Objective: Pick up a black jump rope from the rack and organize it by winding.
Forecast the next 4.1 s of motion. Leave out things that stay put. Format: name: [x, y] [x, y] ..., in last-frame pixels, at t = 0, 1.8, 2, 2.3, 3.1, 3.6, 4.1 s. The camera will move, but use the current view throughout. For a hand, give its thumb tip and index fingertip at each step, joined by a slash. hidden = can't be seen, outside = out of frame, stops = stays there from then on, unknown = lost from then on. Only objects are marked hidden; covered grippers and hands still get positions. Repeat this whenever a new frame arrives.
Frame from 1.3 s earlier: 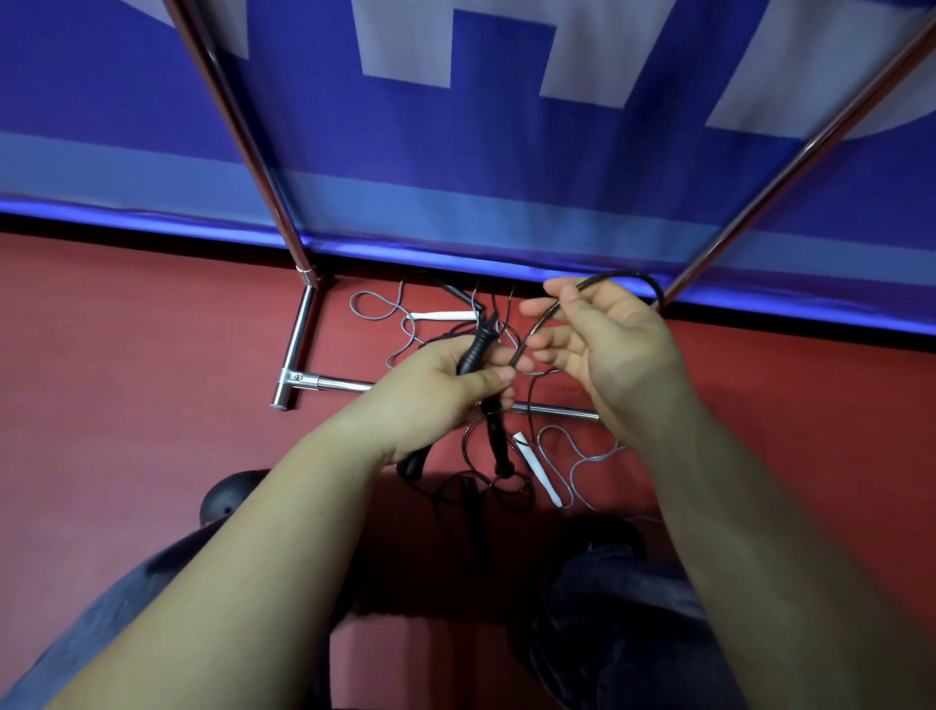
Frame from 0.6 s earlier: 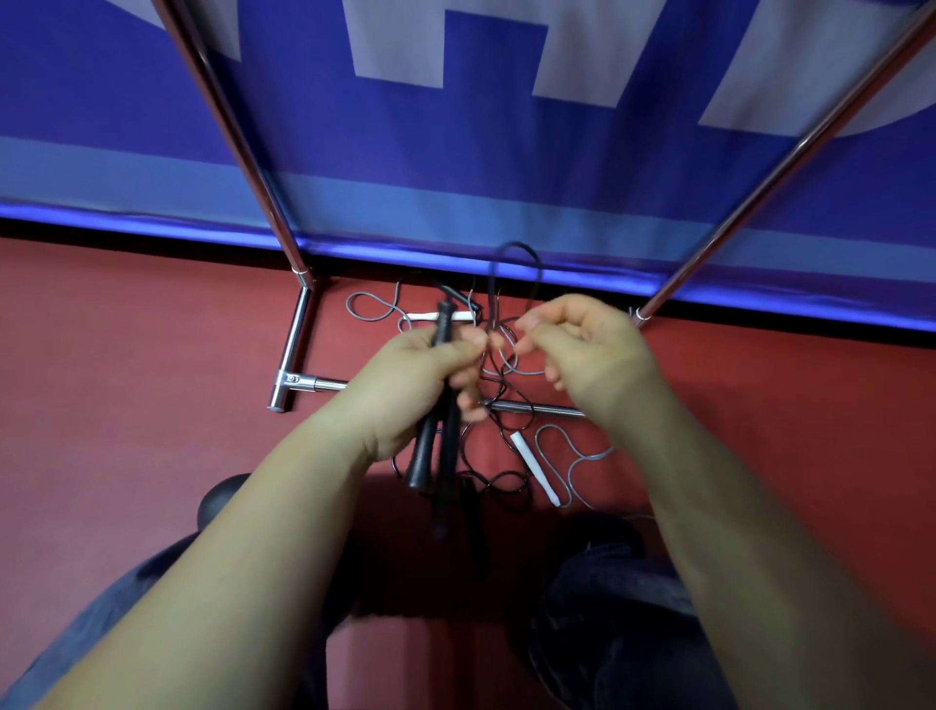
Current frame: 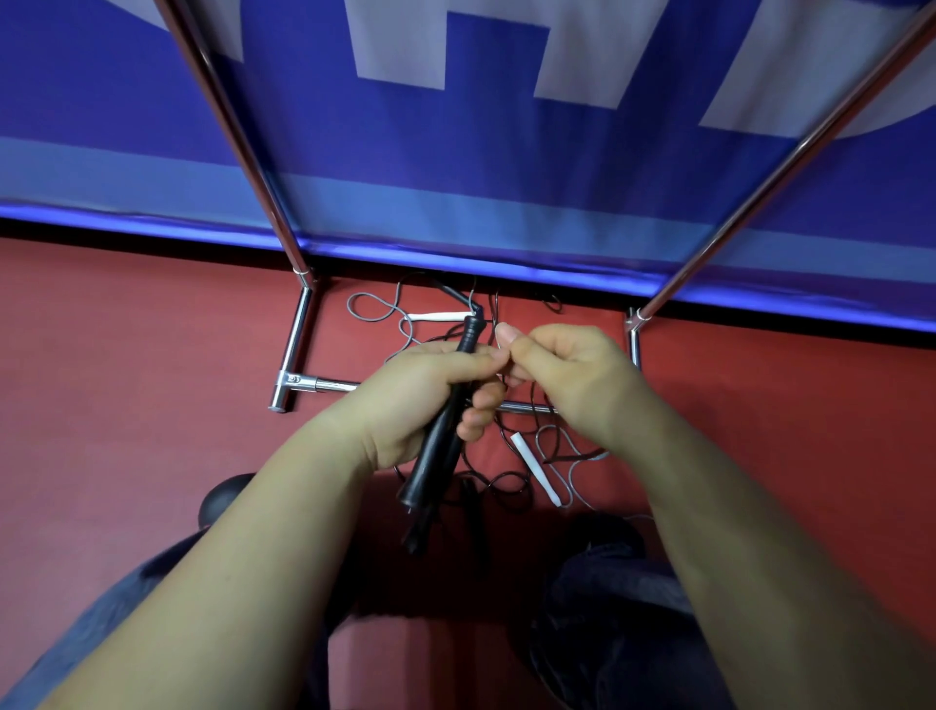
black jump rope: [445, 417] [466, 421] [460, 399] [392, 355] [455, 413] [517, 370] [454, 295]
left hand: [516, 361]/[523, 387] [538, 386]/[539, 413] [527, 342]/[523, 368] [403, 272]/[415, 294] [516, 380]/[514, 402] [527, 400]/[532, 421] [473, 308]/[482, 335]
right hand: [493, 325]/[506, 380] [514, 299]/[521, 371] [529, 276]/[535, 354] [497, 324]/[519, 385] [475, 337]/[497, 350] [551, 279]/[557, 302] [537, 302]/[518, 346]

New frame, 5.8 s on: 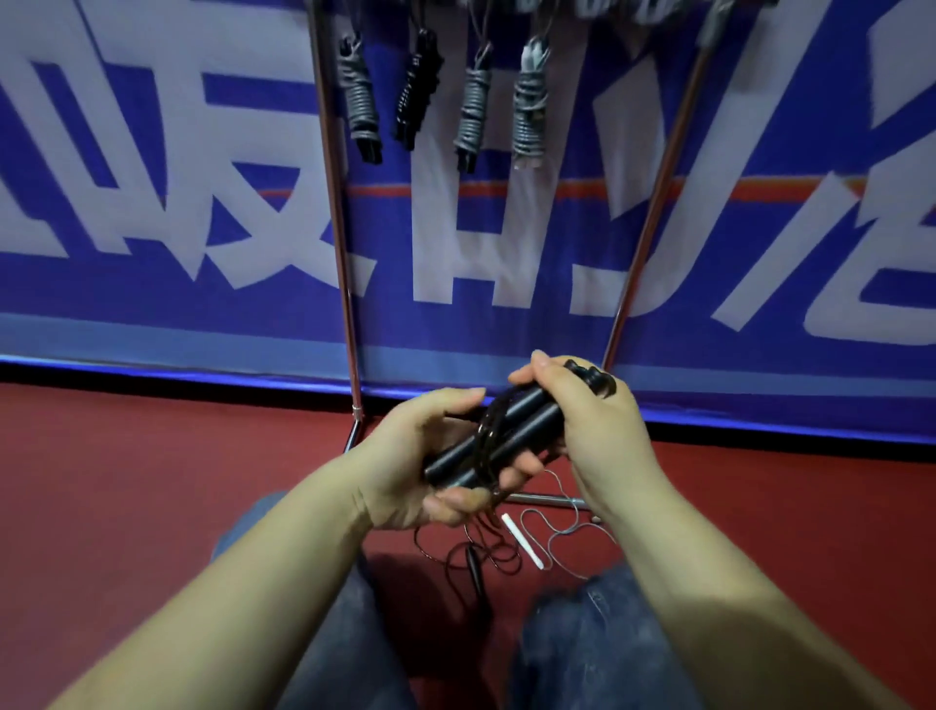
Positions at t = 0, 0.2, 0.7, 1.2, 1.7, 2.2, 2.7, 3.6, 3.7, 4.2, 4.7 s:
black jump rope: [512, 427] [551, 426] [547, 395] [506, 404] [482, 501] [487, 456] [492, 411] [492, 675] [493, 681] [548, 520] [459, 479]
left hand: [504, 412]/[542, 480] [554, 497]/[554, 487] [503, 355]/[515, 332] [439, 330]/[462, 343] [481, 417]/[541, 407] unknown
right hand: [524, 353]/[510, 384] [563, 335]/[537, 377] [666, 285]/[571, 350] [454, 474]/[505, 543] [479, 540]/[483, 515] unknown

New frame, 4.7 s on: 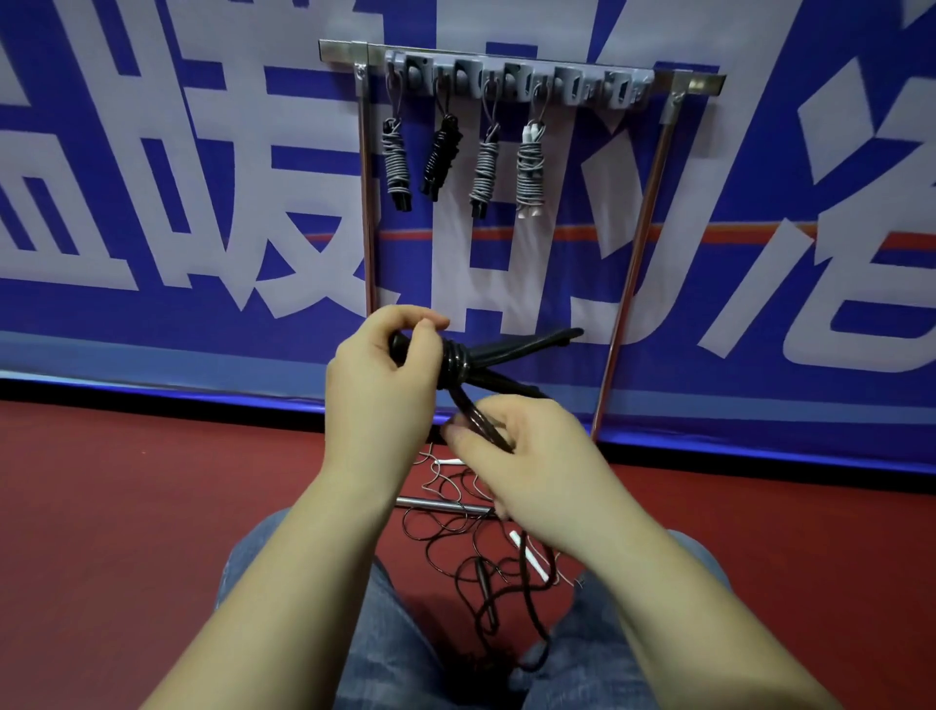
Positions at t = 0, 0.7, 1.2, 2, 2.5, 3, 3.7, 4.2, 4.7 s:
black jump rope: [475, 363] [505, 443] [500, 348] [498, 396] [520, 379] [479, 359] [507, 459] [518, 373] [459, 344]
left hand: [426, 321]/[456, 324] [491, 370]/[519, 377] [435, 307]/[473, 306] [468, 340]/[492, 351] [451, 317]/[492, 316] [420, 317]/[449, 320] [492, 365]/[518, 382] [455, 305]/[495, 303] [402, 304]/[430, 300]
right hand: [443, 421]/[481, 456] [499, 401]/[521, 477] [480, 358]/[486, 418] [516, 371]/[530, 373] [507, 358]/[518, 420] [459, 418]/[476, 467] [517, 478]/[539, 503] [534, 336]/[532, 433] [481, 399]/[457, 432]

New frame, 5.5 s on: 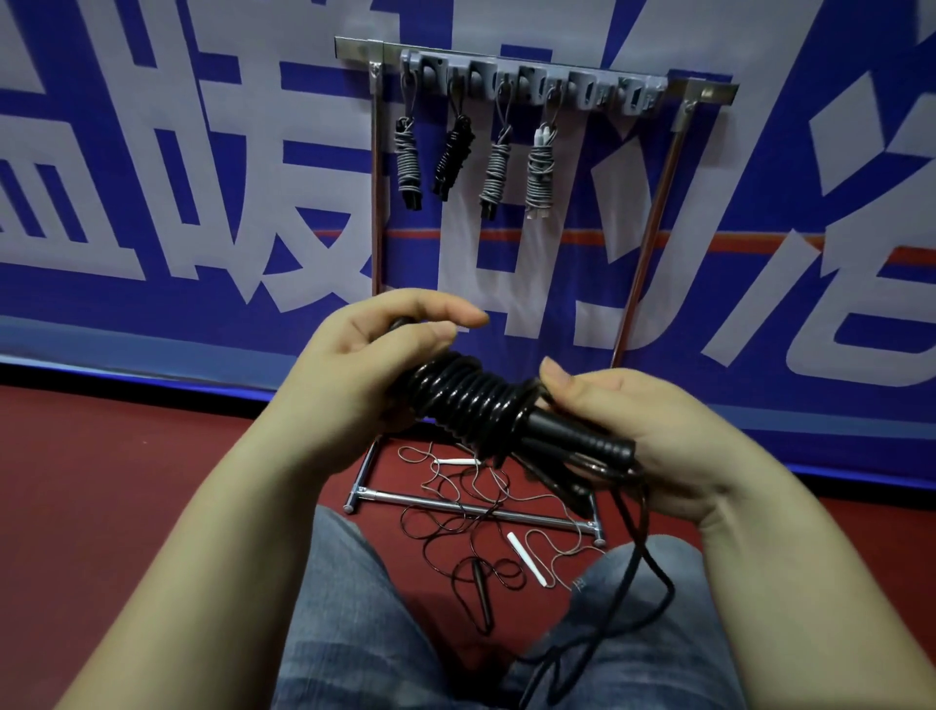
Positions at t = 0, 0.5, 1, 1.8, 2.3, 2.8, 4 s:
black jump rope: [505, 417] [476, 356] [447, 329] [512, 446] [465, 321] [475, 311] [491, 368]
left hand: [450, 334]/[492, 331] [415, 309]/[441, 302] [375, 308]/[403, 297] [459, 351]/[499, 351] [396, 294]/[417, 285] [386, 279]/[413, 270] [517, 418]/[513, 357]
right hand: [524, 370]/[513, 453] [479, 405]/[459, 459] [489, 377]/[450, 433] [513, 374]/[517, 478] [525, 335]/[480, 375] [495, 368]/[491, 408] [515, 336]/[526, 399]

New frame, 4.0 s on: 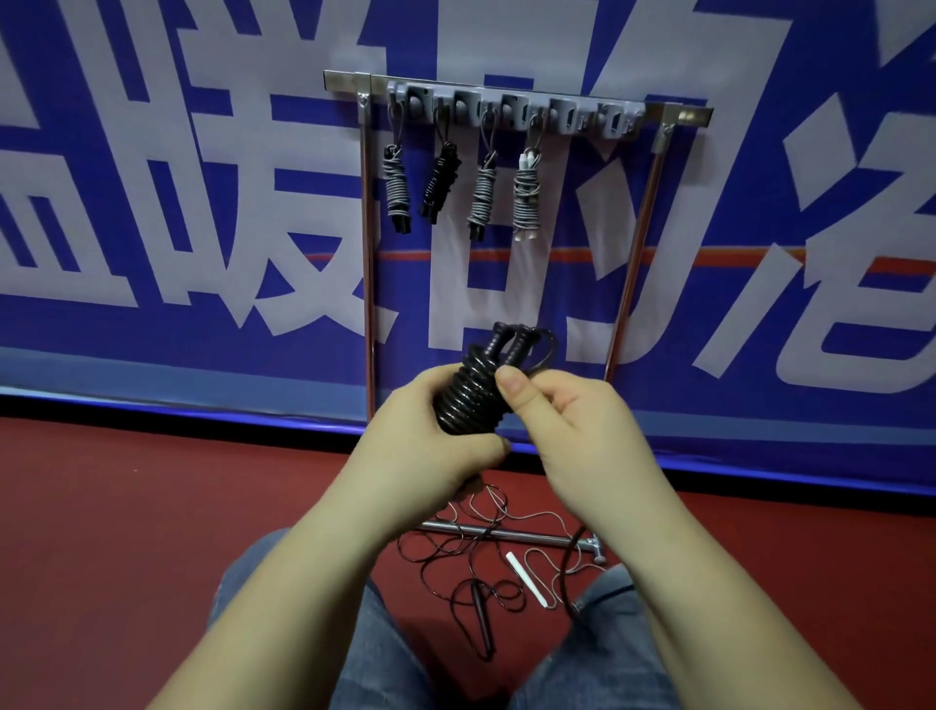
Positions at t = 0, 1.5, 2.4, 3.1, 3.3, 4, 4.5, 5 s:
black jump rope: [475, 392] [471, 406] [477, 399] [468, 387] [488, 405] [505, 447] [514, 378] [493, 394]
left hand: [503, 442]/[498, 381] [527, 446]/[519, 426] [512, 432]/[503, 376] [474, 417]/[475, 392] [470, 436]/[482, 421] [471, 468]/[496, 463] [540, 471]/[536, 421] [489, 431]/[480, 415]
right hand: [497, 361]/[512, 423] [504, 361]/[500, 423] [507, 367]/[516, 428] [500, 392]/[521, 436] [507, 398]/[538, 428] [519, 416]/[552, 447] [537, 337]/[530, 390] [481, 384]/[507, 427]

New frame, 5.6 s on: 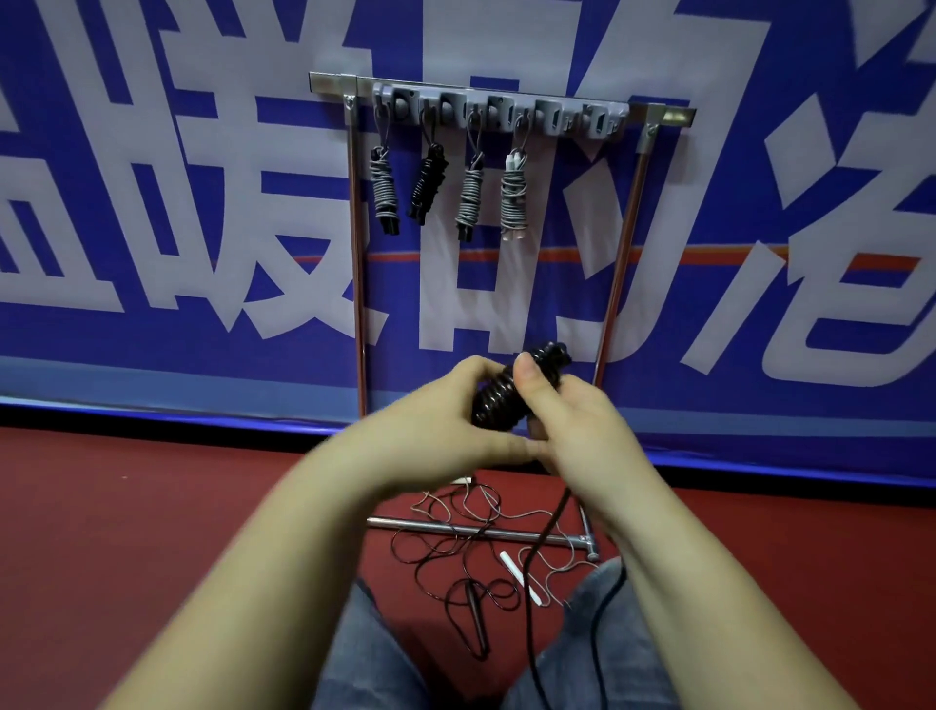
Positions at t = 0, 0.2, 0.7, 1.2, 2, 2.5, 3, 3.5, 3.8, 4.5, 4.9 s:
black jump rope: [507, 395] [492, 404] [477, 400] [454, 366] [508, 462] [466, 364] [442, 363] [489, 443] [465, 415] [412, 366] [445, 378]
left hand: [547, 444]/[521, 384] [498, 427]/[532, 447] [506, 456]/[512, 424] [492, 442]/[475, 408] [468, 473]/[485, 458] [465, 440]/[471, 399] [430, 427]/[436, 398] [474, 530]/[473, 487] [460, 517]/[461, 488] [459, 436]/[490, 414] [497, 446]/[467, 417]
right hand: [511, 344]/[507, 407] [530, 331]/[492, 387] [512, 361]/[486, 362] [454, 423]/[439, 436] [467, 425]/[501, 420] [479, 396]/[476, 433] [476, 390]/[519, 420] [446, 357]/[510, 378] [461, 324]/[503, 368] [495, 297]/[477, 349] [452, 346]/[510, 373]

